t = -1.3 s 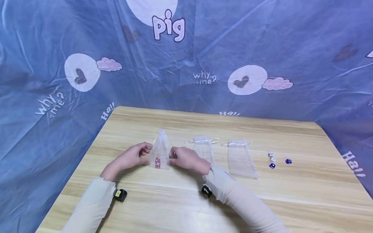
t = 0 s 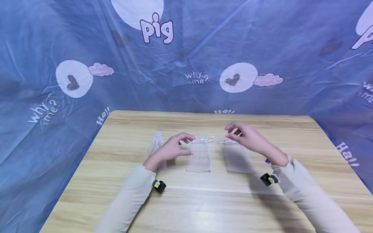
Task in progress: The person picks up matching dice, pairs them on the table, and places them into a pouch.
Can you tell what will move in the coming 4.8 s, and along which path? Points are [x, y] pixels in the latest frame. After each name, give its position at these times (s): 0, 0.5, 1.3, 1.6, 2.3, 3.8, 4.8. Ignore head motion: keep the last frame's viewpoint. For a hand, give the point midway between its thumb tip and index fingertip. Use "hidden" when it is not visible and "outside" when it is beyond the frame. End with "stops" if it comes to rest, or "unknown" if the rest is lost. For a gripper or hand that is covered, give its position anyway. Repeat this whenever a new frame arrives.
blue die: [283, 155] [283, 155] [283, 155] [283, 155] [284, 156] [260, 166] [225, 191]
left hand: [197, 147] [207, 157] [205, 163] stops
right hand: [230, 134] [249, 132] [273, 146] [291, 149] [289, 157] [265, 170] [228, 195]

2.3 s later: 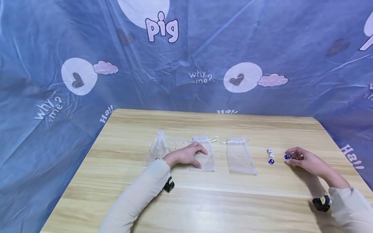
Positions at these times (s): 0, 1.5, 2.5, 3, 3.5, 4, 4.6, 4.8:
blue die: [287, 157] [263, 167] [228, 190] stops
right hand: [293, 158] [269, 170] [232, 195] [241, 186] [274, 163] [280, 163] [277, 163] [277, 163]

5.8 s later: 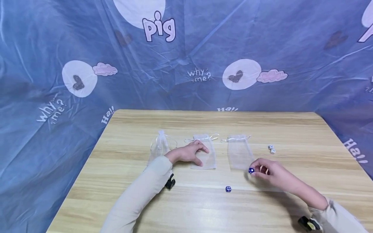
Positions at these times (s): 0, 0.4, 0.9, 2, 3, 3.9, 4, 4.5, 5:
blue die: [251, 170] [238, 187] [236, 190] stops
left hand: [209, 161] [209, 161] [209, 161] [210, 159] [197, 152] [198, 153] [198, 153] [193, 141] [200, 146]
right hand: [256, 174] [243, 192] [240, 194] [236, 167] [218, 151] [216, 152] [216, 151] [219, 149] [218, 154]

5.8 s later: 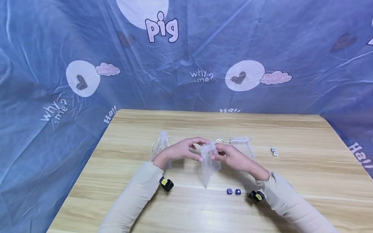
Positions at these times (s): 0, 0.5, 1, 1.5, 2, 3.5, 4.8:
sheer white drawstring pouch: [210, 162] [211, 160] [213, 160] [212, 160] [210, 158] [206, 155] [206, 159]
right hand: [214, 157] [219, 155] [218, 150] stops

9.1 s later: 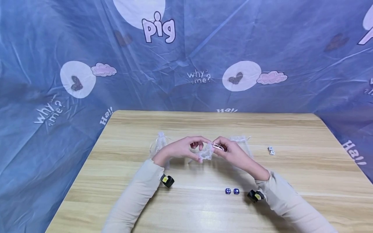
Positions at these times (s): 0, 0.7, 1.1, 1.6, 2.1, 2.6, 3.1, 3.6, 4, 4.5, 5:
blue die: [236, 191] [236, 191] [236, 191] [236, 191] [236, 191] [238, 176] [216, 149] [209, 144] [210, 150] stops
right hand: [216, 150] [219, 150] [228, 152] [243, 187] [240, 198] [241, 181] [219, 152] [211, 147] [212, 152] [213, 152] [212, 149]

